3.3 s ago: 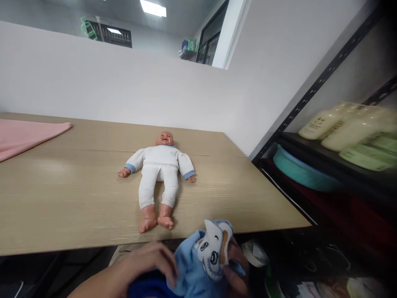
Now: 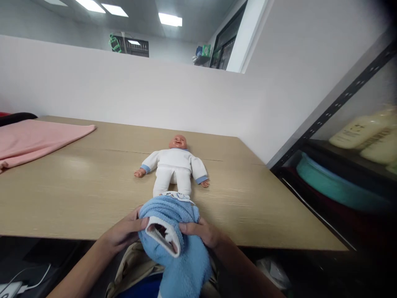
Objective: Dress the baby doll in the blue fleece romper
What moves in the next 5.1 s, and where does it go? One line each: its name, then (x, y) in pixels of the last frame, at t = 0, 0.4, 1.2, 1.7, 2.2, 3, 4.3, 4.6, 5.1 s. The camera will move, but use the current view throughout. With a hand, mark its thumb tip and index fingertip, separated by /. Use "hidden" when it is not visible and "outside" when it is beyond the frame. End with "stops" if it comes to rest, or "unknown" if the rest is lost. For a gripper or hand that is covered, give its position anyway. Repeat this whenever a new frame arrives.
blue fleece romper: (175, 238) (167, 229) (169, 229) (170, 235) (172, 231) (174, 225) (175, 214) (180, 211) (184, 209)
left hand: (149, 224)/(160, 222) (159, 226)/(158, 228) (156, 214)/(157, 206) (159, 227)/(161, 204) (159, 220)/(160, 202) (160, 211)/(160, 196) (177, 203)/(174, 194) (182, 193)/(179, 191) (185, 194)/(187, 191)
right hand: (176, 227)/(165, 221) (165, 223)/(158, 206) (173, 216)/(170, 201) (176, 224)/(171, 207) (177, 220)/(173, 208) (176, 214)/(176, 204) (180, 209)/(183, 201) (191, 203)/(187, 204) (187, 212)/(182, 209)

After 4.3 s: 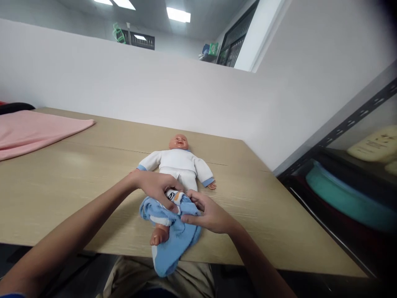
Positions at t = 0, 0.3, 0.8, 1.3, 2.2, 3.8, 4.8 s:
blue fleece romper: (174, 228) (180, 224) (184, 222) (183, 221) (181, 218) (186, 226) (185, 213)
left hand: (177, 215)/(174, 203) (183, 203)/(179, 199) (186, 205)/(189, 200) (182, 213)/(183, 209) (183, 209)/(186, 208) (181, 224)/(188, 206) (182, 216)/(189, 204)
right hand: (180, 223)/(184, 211) (194, 216)/(188, 215) (189, 228)/(182, 221) (196, 211)/(190, 212) unknown

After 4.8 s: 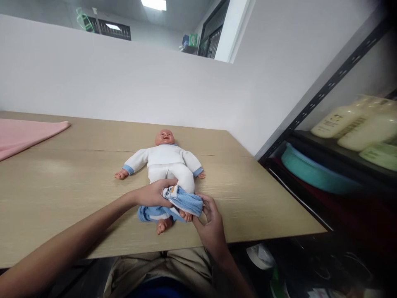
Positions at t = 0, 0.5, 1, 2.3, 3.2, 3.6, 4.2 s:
blue fleece romper: (176, 204) (174, 202) (172, 197) (168, 183) (169, 180) (170, 178) (171, 177)
left hand: (172, 208)/(179, 196) (177, 210)/(174, 200) (178, 205)/(171, 191) (152, 169)/(150, 170) (153, 165)/(152, 166) (153, 160)/(154, 162) (155, 159)/(152, 165)
right hand: (192, 211)/(194, 194) (190, 202)/(188, 196) (188, 184)/(189, 185) (180, 165)/(181, 165) (185, 163)/(180, 162) unknown

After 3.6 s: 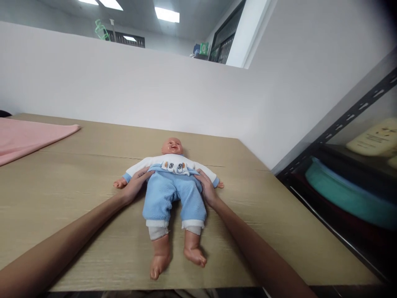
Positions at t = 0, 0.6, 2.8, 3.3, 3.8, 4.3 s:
left hand: (157, 171)/(158, 173) (159, 169)/(156, 176) (159, 177)/(157, 172) (152, 167)/(155, 168) (155, 167)/(154, 173) (153, 161)/(155, 165)

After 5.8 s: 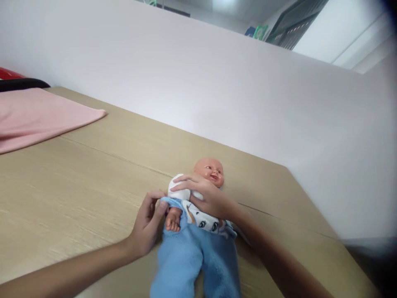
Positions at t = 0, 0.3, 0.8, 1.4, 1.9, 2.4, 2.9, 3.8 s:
baby doll: (200, 221) (203, 213) (203, 213) (203, 213) (203, 213) (203, 213) (204, 211) (204, 216)
blue fleece romper: (198, 247) (199, 245) (200, 244) (199, 243) (200, 243) (199, 238) (199, 239) (197, 248)
left hand: (163, 202)/(166, 203) (171, 185)/(170, 190) (183, 178)/(177, 181) (190, 182)/(184, 181) unknown
right hand: (187, 194)/(172, 192) (187, 203)/(190, 201) (196, 190)/(194, 189) (198, 188)/(201, 188) (199, 186)/(205, 188) (201, 185)/(209, 191) (217, 196)/(217, 196) (256, 229)/(266, 219)

